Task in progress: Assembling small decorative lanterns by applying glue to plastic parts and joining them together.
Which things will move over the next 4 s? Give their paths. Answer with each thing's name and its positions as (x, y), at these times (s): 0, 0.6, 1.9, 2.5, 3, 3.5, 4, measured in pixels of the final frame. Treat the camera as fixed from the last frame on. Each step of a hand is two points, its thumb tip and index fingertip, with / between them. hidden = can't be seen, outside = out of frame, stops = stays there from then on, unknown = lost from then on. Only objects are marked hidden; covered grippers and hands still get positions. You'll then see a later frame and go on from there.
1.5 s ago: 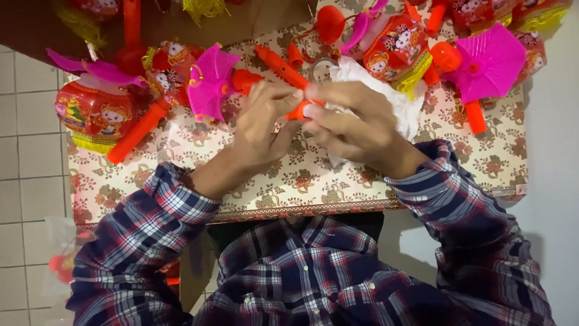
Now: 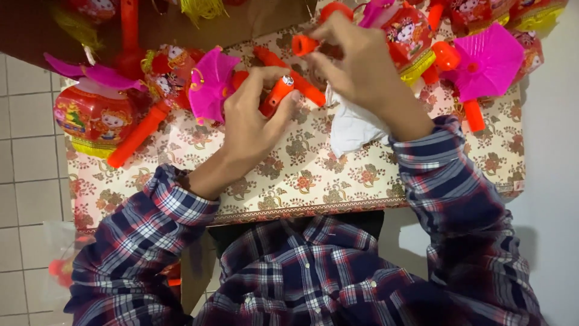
orange plastic battery handle tube: (278, 94) (284, 114) (292, 98) (296, 100) (292, 93) (282, 95) (290, 89)
orange plastic handle cap with stem: (305, 44) (327, 73) (310, 92) (314, 91) (317, 79) (320, 74) (318, 73)
left hand: (294, 90)/(286, 74) (300, 122)/(295, 102) (297, 103)/(300, 89) (305, 103)/(312, 108) (302, 101)/(298, 72) (296, 92)/(297, 86) (289, 91)/(295, 94)
right hand: (308, 58)/(315, 43) (330, 83)/(337, 60) (312, 94)/(307, 79) (319, 98)/(310, 79) (321, 87)/(317, 65) (322, 77)/(319, 59) (320, 75)/(317, 61)

